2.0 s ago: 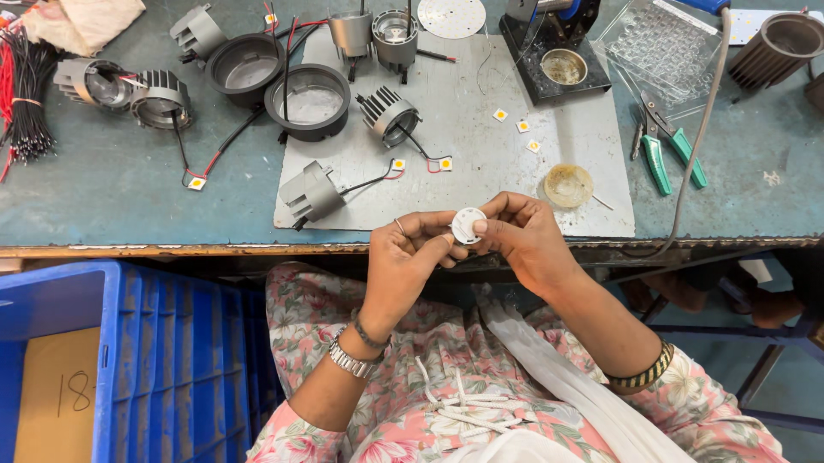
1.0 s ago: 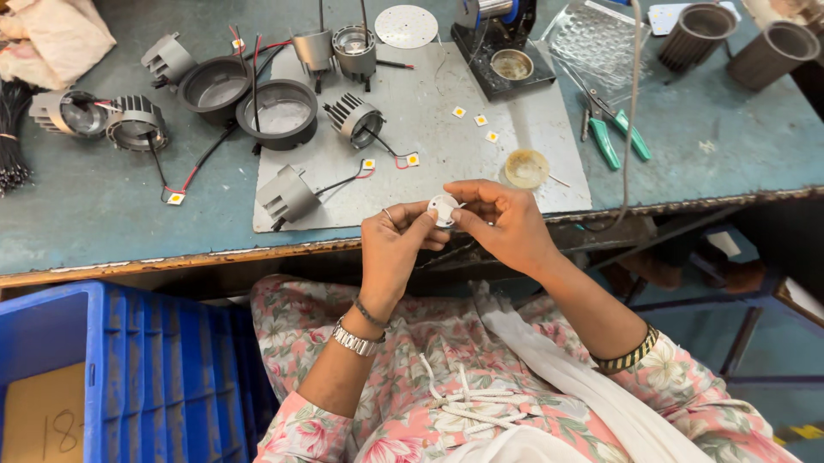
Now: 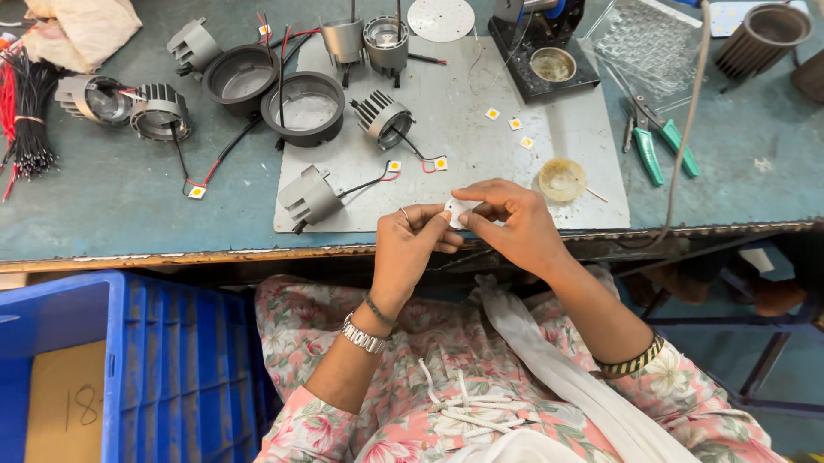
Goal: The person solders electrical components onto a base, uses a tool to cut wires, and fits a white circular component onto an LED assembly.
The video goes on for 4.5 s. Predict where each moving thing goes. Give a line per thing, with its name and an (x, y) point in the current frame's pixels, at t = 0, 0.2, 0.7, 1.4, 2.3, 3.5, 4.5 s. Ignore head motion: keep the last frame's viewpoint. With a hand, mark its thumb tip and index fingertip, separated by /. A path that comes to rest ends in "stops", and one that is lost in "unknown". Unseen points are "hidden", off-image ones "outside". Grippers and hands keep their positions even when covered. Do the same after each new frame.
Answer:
white round plastic LED holder: (457, 212) (454, 210) (456, 213) (472, 198) (473, 196) (476, 153) (471, 143)
wired square yellow LED chip: (394, 166) (394, 166) (394, 166) (394, 166) (394, 166) (394, 166) (413, 193)
left hand: (444, 213)/(452, 210) (444, 210)/(451, 209) (445, 213)/(454, 211) (454, 205)/(460, 193) (446, 209)/(456, 203) (417, 190)/(418, 176) (406, 208)/(404, 198)
right hand: (465, 219)/(458, 194) (464, 216)/(458, 194) (470, 222)/(466, 211) (478, 203)/(476, 190) (484, 211)/(476, 195) (482, 165)/(486, 159) (615, 15)/(637, 6)

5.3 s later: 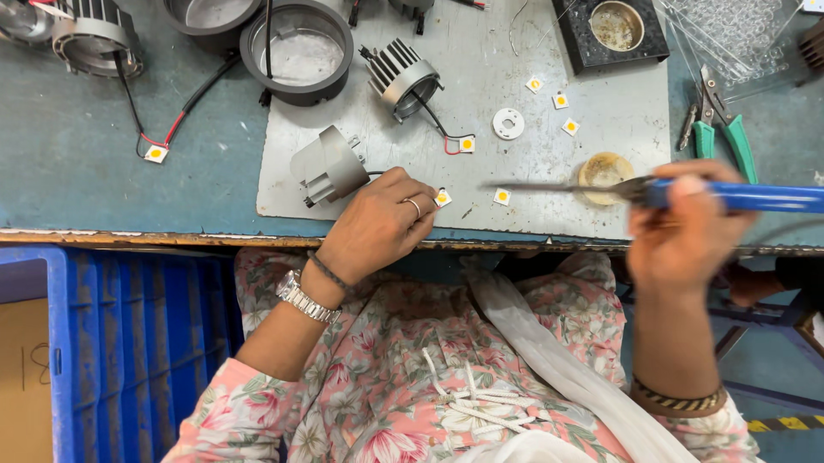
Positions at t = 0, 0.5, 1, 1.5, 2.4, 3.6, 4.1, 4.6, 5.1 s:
blue-handled soldering iron: (663, 193) (589, 197) (585, 200) (584, 199) (537, 192) (614, 208) (593, 219) (580, 215) (573, 222)
left hand: (432, 215)/(431, 206) (428, 219)/(427, 214) (427, 219)/(427, 212) (411, 226)/(417, 218) (417, 225)/(431, 206) (420, 217)/(432, 203) (422, 216)/(425, 209) (420, 215)/(423, 210) (415, 214)/(416, 210)
right hand: (692, 182)/(675, 184) (587, 182)/(580, 183) (577, 191)/(576, 187) (577, 188)/(575, 184) (486, 224)/(518, 208) (602, 237)/(643, 202) (593, 210)/(589, 207) (576, 207)/(573, 200) (566, 215)/(564, 209)

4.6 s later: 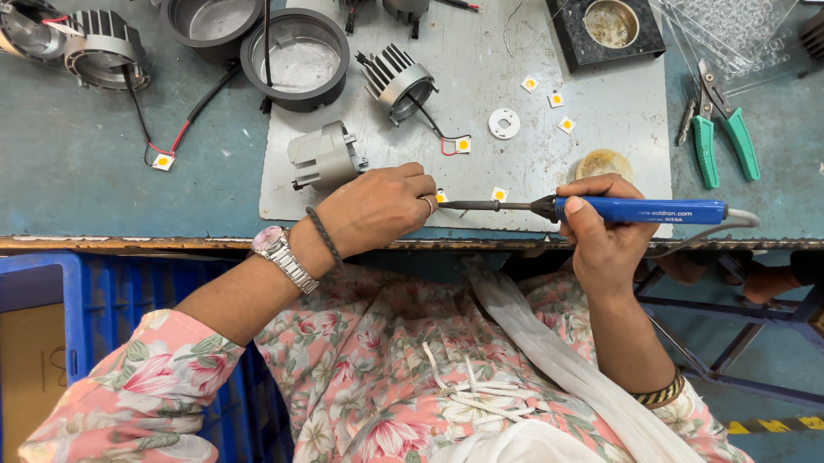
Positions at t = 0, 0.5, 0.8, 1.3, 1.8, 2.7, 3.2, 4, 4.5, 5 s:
blue-handled soldering iron: (577, 208) (569, 215) (580, 211) (572, 215) (591, 213) (507, 167) (504, 160) (478, 192) (474, 192) (469, 187)
wired square yellow LED chip: (439, 197) (436, 198) (435, 198) (439, 199) (436, 198) (445, 207) (445, 213) (438, 210) (433, 213) (431, 212)
left hand: (417, 213)/(420, 208) (412, 213)/(413, 209) (413, 212)/(418, 206) (413, 215)/(414, 211) (410, 213)/(412, 208) (430, 223)/(430, 210) (433, 215)/(437, 203) (417, 228)/(425, 213) (414, 230)/(423, 216) (420, 232)/(418, 223)
right hand: (571, 200)/(569, 193) (562, 209)/(560, 203) (578, 202)/(575, 197) (564, 205)/(564, 197) (585, 203)/(584, 195) (465, 206)/(490, 182) (456, 213)/(487, 171) (446, 220)/(458, 205) (445, 221)/(457, 200) (443, 218)/(452, 197)

